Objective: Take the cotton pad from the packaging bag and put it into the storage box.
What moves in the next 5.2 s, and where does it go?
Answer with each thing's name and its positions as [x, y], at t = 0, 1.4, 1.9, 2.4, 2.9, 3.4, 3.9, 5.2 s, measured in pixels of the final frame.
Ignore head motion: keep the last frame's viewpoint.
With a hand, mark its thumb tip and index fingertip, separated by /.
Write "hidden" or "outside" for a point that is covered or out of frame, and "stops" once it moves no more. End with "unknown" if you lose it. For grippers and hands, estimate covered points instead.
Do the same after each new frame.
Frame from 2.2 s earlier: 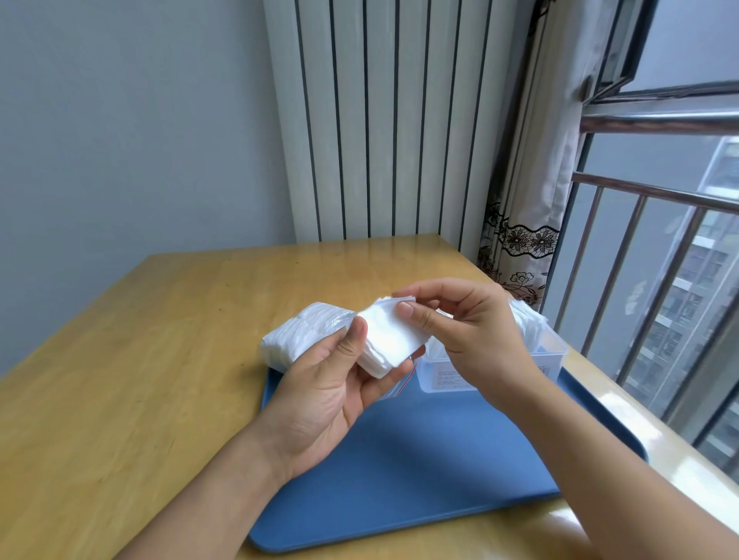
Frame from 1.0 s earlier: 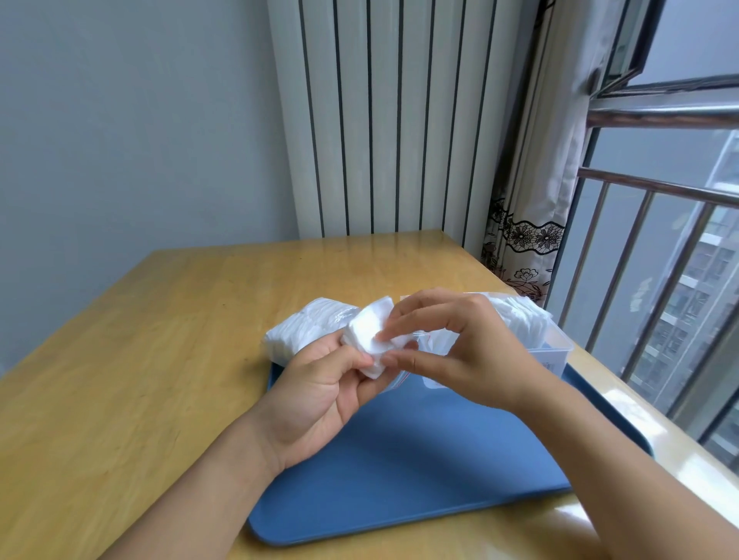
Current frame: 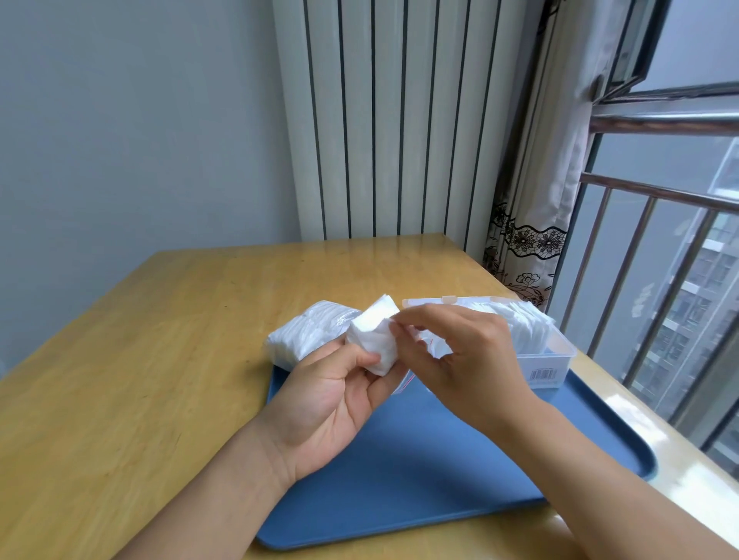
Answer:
clear plastic bag of cotton pads: [312, 330] [312, 330] [312, 330] [329, 344] [326, 354] [331, 358] [351, 356] [345, 362]
stack of white cotton pads: hidden hidden hidden hidden hidden hidden [427, 291] [382, 307]
left hand: [386, 354]/[416, 326] [451, 412]/[461, 375] [449, 419]/[462, 385] [286, 325]/[287, 342] [293, 328]/[299, 335] [295, 327]/[303, 335] [293, 323]/[300, 327] [374, 320]/[368, 297]
right hand: [401, 324]/[399, 325] [530, 340]/[538, 303] [521, 343]/[529, 339] [387, 378]/[369, 388] [337, 377]/[313, 337] [357, 385]/[353, 380] [427, 300]/[406, 280] [383, 320]/[377, 295]

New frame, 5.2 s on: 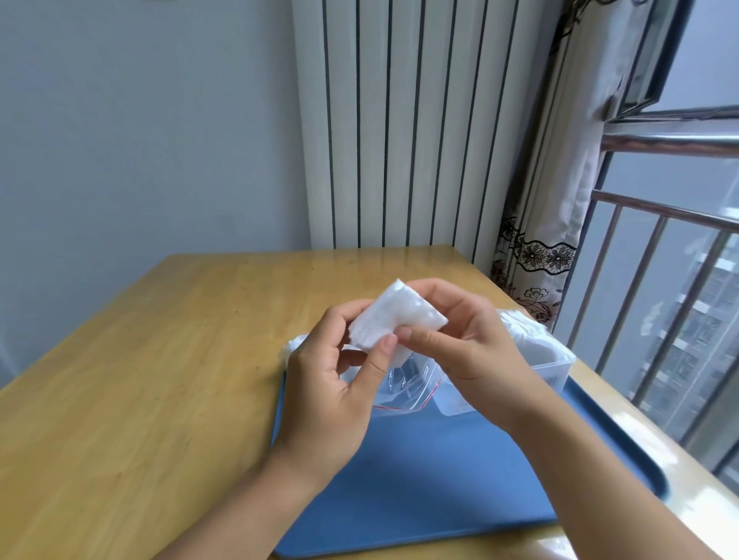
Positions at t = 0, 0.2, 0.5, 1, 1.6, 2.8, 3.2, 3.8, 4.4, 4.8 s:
clear plastic bag of cotton pads: [369, 375] [369, 375] [369, 375] [369, 375] [369, 375] [349, 371] [354, 373] [352, 363] stops
stack of white cotton pads: [396, 320] [420, 335] [531, 331] hidden hidden hidden hidden hidden hidden hidden
stack of white cotton pads: hidden hidden hidden hidden hidden hidden hidden hidden [410, 369] [402, 321]
left hand: [389, 333]/[383, 310] [405, 353]/[381, 298] [462, 431]/[463, 371] [453, 453]/[448, 396] [453, 453]/[457, 397] [320, 337]/[328, 353] [321, 334]/[333, 346] [349, 369]/[342, 335] [347, 365]/[333, 331] [381, 327]/[361, 270]
right hand: [397, 332]/[391, 308] [406, 330]/[400, 331] [517, 324]/[569, 342] [524, 360]/[549, 342] [518, 359]/[526, 340] [406, 378]/[366, 364] [395, 378]/[374, 370] [391, 385]/[373, 386] [418, 378]/[404, 363] [408, 323]/[391, 304]

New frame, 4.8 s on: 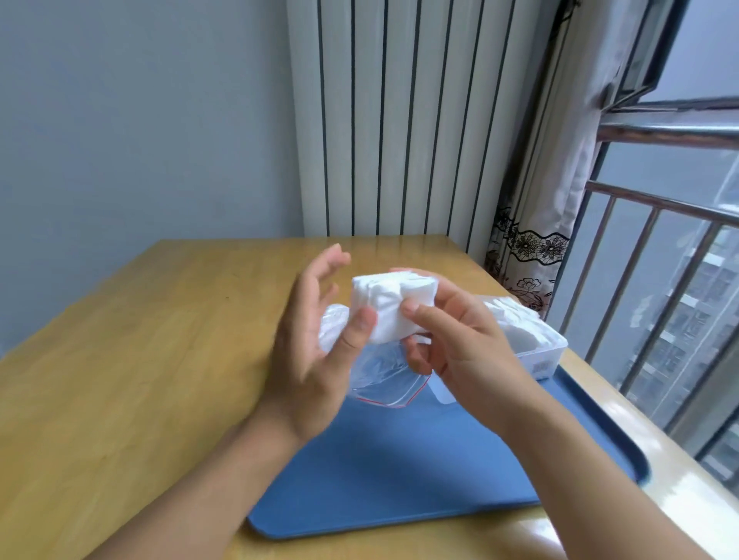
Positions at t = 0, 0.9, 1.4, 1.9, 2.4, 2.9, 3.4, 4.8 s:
clear plastic bag of cotton pads: [372, 364] [372, 364] [372, 364] [372, 364] [372, 364] [372, 364] [332, 355] [353, 356]
stack of white cotton pads: [391, 305] [380, 326] [500, 330] hidden hidden hidden hidden hidden
left hand: [369, 309]/[351, 252] [410, 338]/[372, 318] [449, 431]/[455, 367] [440, 417]/[453, 374] [437, 422]/[451, 376] [311, 293]/[293, 269] [299, 320]/[305, 331] [293, 287]/[296, 288]
right hand: [398, 307]/[381, 288] [382, 319]/[373, 323] [491, 317]/[538, 331] [494, 345]/[525, 326] [470, 358]/[503, 378] [409, 379]/[397, 396] [329, 372]/[335, 368] [474, 319]/[463, 306]

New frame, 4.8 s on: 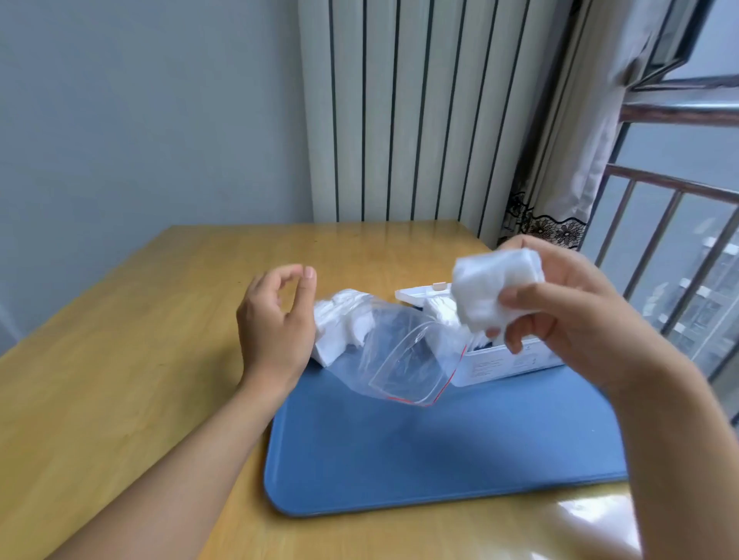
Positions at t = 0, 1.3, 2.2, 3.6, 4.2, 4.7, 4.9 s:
clear plastic bag of cotton pads: [375, 346] [375, 346] [375, 346] [361, 352] [365, 352] [368, 351] [355, 334]
stack of white cotton pads: [494, 288] [511, 301] hidden hidden hidden hidden hidden
stack of white cotton pads: hidden hidden hidden hidden hidden [369, 359] [386, 358]
left hand: [307, 270]/[310, 271] [478, 435]/[459, 382] [462, 414]/[455, 365] [321, 310]/[330, 313] [328, 315]/[336, 319] [344, 351]/[348, 320] [327, 337]/[339, 316]
right hand: [495, 302]/[484, 288] [503, 301]/[545, 316] [490, 271]/[495, 311] [367, 346]/[361, 328] [361, 355]/[343, 338] [380, 370]/[365, 364] [382, 370]/[388, 365]

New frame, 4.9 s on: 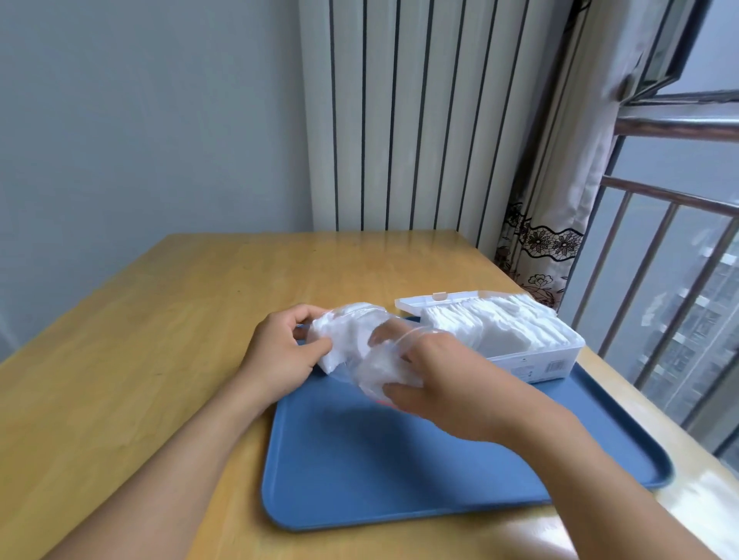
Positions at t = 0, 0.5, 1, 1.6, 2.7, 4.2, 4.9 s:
clear plastic bag of cotton pads: [354, 344] [406, 394] stops
stack of white cotton pads: [386, 368] [462, 277] [461, 291] [425, 306] [426, 306] [412, 308] [414, 310]
left hand: [327, 347]/[339, 326] [383, 311]/[364, 252] [462, 286]/[461, 287] [400, 283]/[440, 287] [412, 303]/[442, 304] [412, 314]/[433, 299] [430, 312]/[435, 294]
right hand: [382, 380]/[388, 375] [464, 289]/[446, 270] [448, 268]/[452, 261] [435, 302]/[445, 286] [412, 332]/[423, 318] [411, 329]/[421, 309] [436, 295]/[435, 310]

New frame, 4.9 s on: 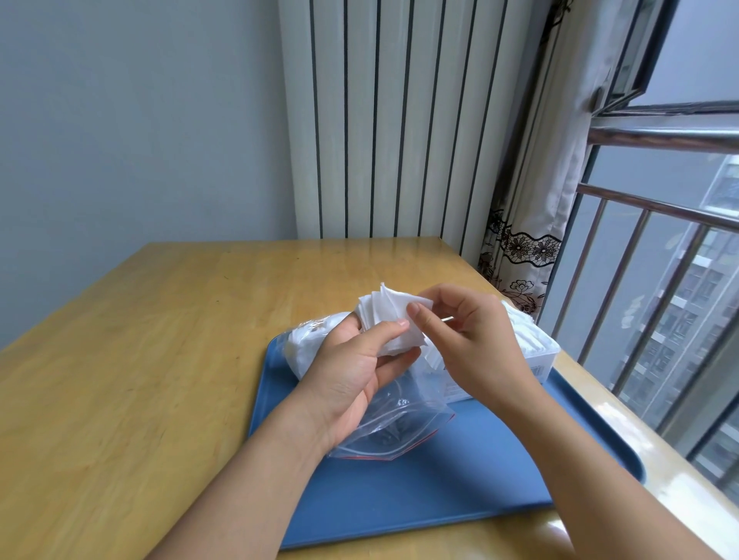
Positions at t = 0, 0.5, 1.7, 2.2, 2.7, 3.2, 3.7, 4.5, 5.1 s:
stack of white cotton pads: [390, 320] [396, 327] [380, 325] [389, 319] [396, 324] [404, 326] [501, 287] hidden hidden
left hand: [406, 321]/[411, 303] [387, 322]/[405, 319] [363, 309]/[404, 321] [373, 316]/[400, 299] [380, 309]/[410, 301] [442, 333]/[403, 290] [461, 369]/[442, 335] [458, 393]/[459, 360] [303, 315]/[291, 276]
right hand: [412, 304]/[411, 319] [426, 296]/[436, 321] [384, 331]/[383, 342] [398, 324]/[406, 302] [405, 324]/[410, 311] [406, 307]/[408, 253] [499, 276]/[504, 295] [445, 329]/[467, 321] [435, 397]/[413, 416]

